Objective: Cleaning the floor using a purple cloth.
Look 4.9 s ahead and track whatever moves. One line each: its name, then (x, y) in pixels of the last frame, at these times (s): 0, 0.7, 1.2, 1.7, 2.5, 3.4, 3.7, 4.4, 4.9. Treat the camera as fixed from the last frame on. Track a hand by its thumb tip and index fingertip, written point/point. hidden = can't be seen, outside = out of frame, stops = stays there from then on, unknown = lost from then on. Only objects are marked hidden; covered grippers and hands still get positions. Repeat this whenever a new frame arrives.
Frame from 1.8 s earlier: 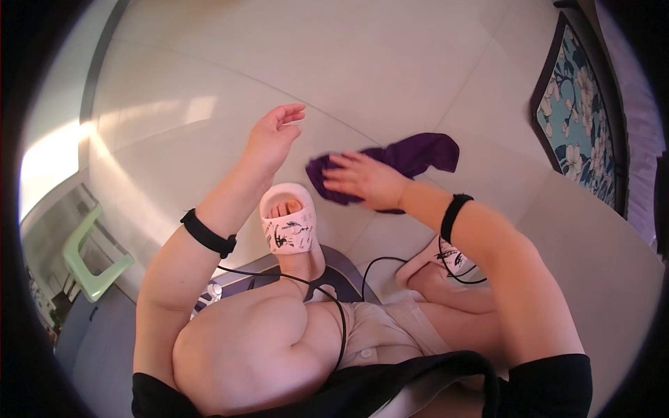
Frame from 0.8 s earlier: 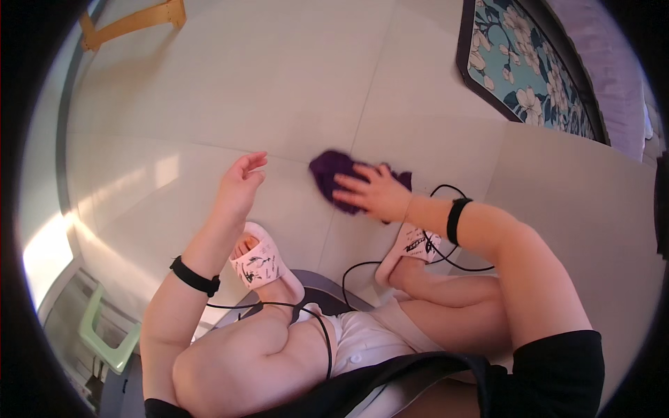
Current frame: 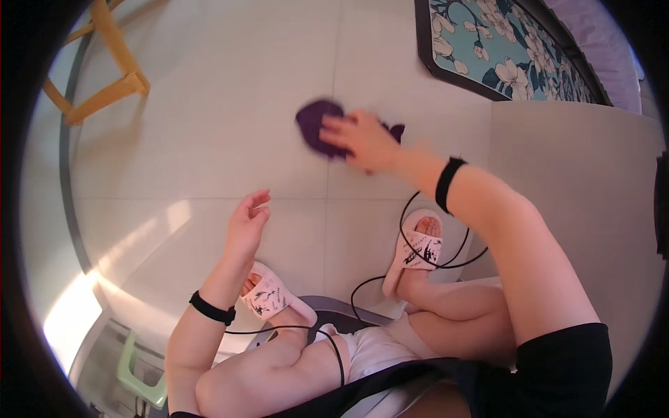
purple cloth: (332, 130) (420, 113) (383, 168) (379, 188) (391, 185) (391, 185) (391, 185) (391, 185) (436, 152)
black cable: (410, 247) (410, 247) (410, 247) (410, 247) (458, 247) outside hidden (380, 367) (380, 367)
left hand: (267, 210)/(267, 191) (308, 174)/(344, 121) (298, 161)/(328, 104) (299, 160)/(329, 102) (284, 203)/(297, 156) (288, 192)/(303, 160) (284, 185)/(303, 158) (277, 204)/(286, 163) (408, 158)/(412, 132)
right hand: (350, 155)/(324, 135) (434, 133)/(418, 106) (378, 191)/(361, 170) (381, 215)/(358, 204) (448, 246)/(451, 248) unknown

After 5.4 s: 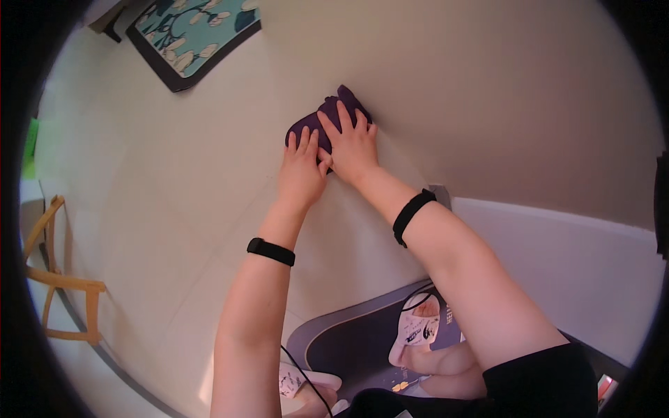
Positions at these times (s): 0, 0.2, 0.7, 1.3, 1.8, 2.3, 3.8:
purple cloth: (328, 124) (363, 151) (412, 220) (379, 195) (288, 140) (282, 255) (315, 290)
left hand: (324, 161)/(313, 132) (355, 186)/(347, 155) (400, 242)/(404, 217) (372, 210)/(373, 190) (274, 145)/(276, 126) (270, 279)/(269, 247) (276, 362)/(261, 326)
right hand: (322, 149)/(324, 113) (351, 176)/(359, 140) (408, 238)/(419, 211) (376, 206)/(391, 181) (285, 140)/(296, 116) (279, 266)/(279, 232) (319, 301)/(319, 271)

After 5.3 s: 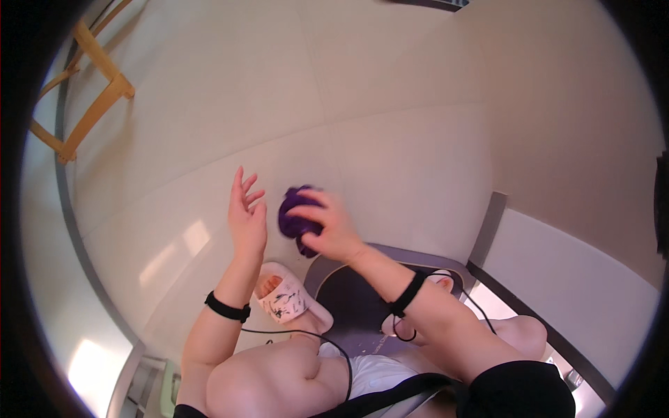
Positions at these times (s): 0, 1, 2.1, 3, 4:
purple cloth: (301, 217) (318, 78) (417, 188) (364, 197) (278, 228)
left hand: (260, 204)/(240, 167) (291, 221)/(280, 169) (286, 213)/(288, 172) (255, 224)/(253, 187) (188, 282)/(156, 247)
right hand: (307, 233)/(294, 214) (315, 88)/(303, 66) (406, 198)/(412, 170) (359, 220)/(350, 189) (292, 246)/(256, 227)

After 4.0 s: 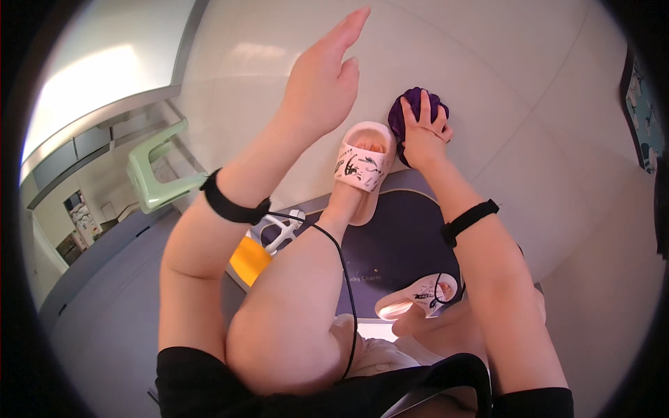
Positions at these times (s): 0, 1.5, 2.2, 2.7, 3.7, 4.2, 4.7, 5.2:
purple cloth: (416, 119) (430, 125) (348, 148) (298, 166) (265, 219) (244, 221) (196, 243) (226, 171)
left hand: (349, 61)/(361, 11) (222, 80)/(231, 37) (183, 65)/(202, 13) (172, 77)/(185, 26) (230, 181)/(253, 172) (202, 146)/(216, 149) (200, 236)/(218, 226) (217, 172)/(235, 123)
right hand: (408, 142)/(403, 100) (428, 146)/(420, 103) (342, 170)/(334, 142) (294, 184)/(287, 161) (252, 205)/(288, 192) (282, 280)/(303, 263) (178, 266)/(188, 248) (255, 236)/(217, 180)

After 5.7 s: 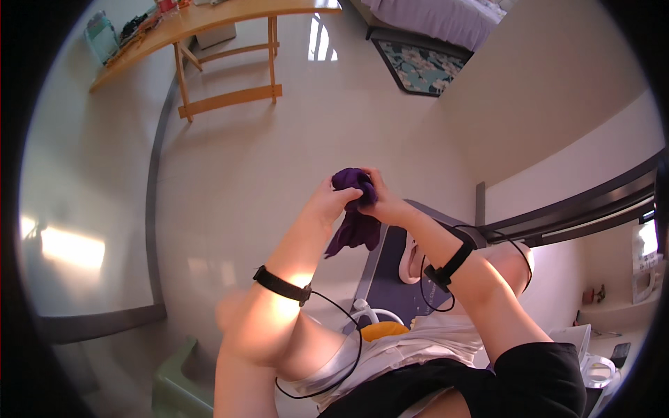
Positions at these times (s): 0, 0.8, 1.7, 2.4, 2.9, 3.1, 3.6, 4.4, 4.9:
purple cloth: (355, 207) (381, 181) (327, 244) (318, 263) (351, 197) (332, 177) (314, 255) (309, 175) (267, 203)
left hand: (364, 194)/(356, 179) (314, 214)/(298, 200) (312, 237)/(295, 223) (301, 234)/(292, 218) (306, 259)/(298, 247) (295, 259)/(288, 249) (288, 255)/(281, 245) (270, 268)/(255, 244) (260, 268)/(243, 245)
right hand: (360, 209)/(356, 166) (371, 181)/(384, 164) (336, 246)/(322, 235) (325, 272)/(306, 259) (358, 201)/(353, 176) (334, 180)/(330, 157) (325, 262)/(304, 257) (303, 178)/(307, 154) (281, 212)/(258, 200)

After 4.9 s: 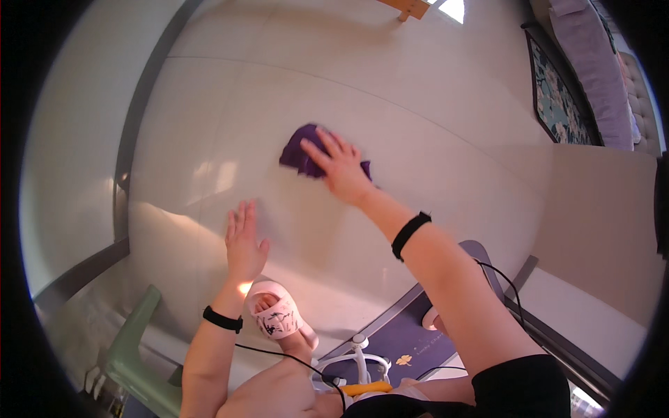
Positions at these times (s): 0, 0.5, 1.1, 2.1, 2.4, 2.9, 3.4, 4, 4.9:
purple cloth: (316, 153) (320, 279) (404, 239) (382, 246) (325, 295) (404, 258) (340, 315) (396, 242) (380, 207)
left hand: (264, 242)/(252, 202) (273, 257)/(270, 217) (291, 277)/(294, 240) (285, 284)/(281, 248) (277, 281)/(273, 245) (292, 282)/(293, 249) (300, 279)/(301, 245) (288, 281)/(295, 247) (295, 278)/(298, 243)
right hand: (329, 175)/(304, 144) (325, 291)/(299, 277) (411, 254)/(412, 227) (377, 250)/(383, 222) (329, 306)/(305, 298) (418, 267)/(413, 239) (355, 321)/(334, 308) (388, 242)/(406, 215) (378, 210)/(386, 179)

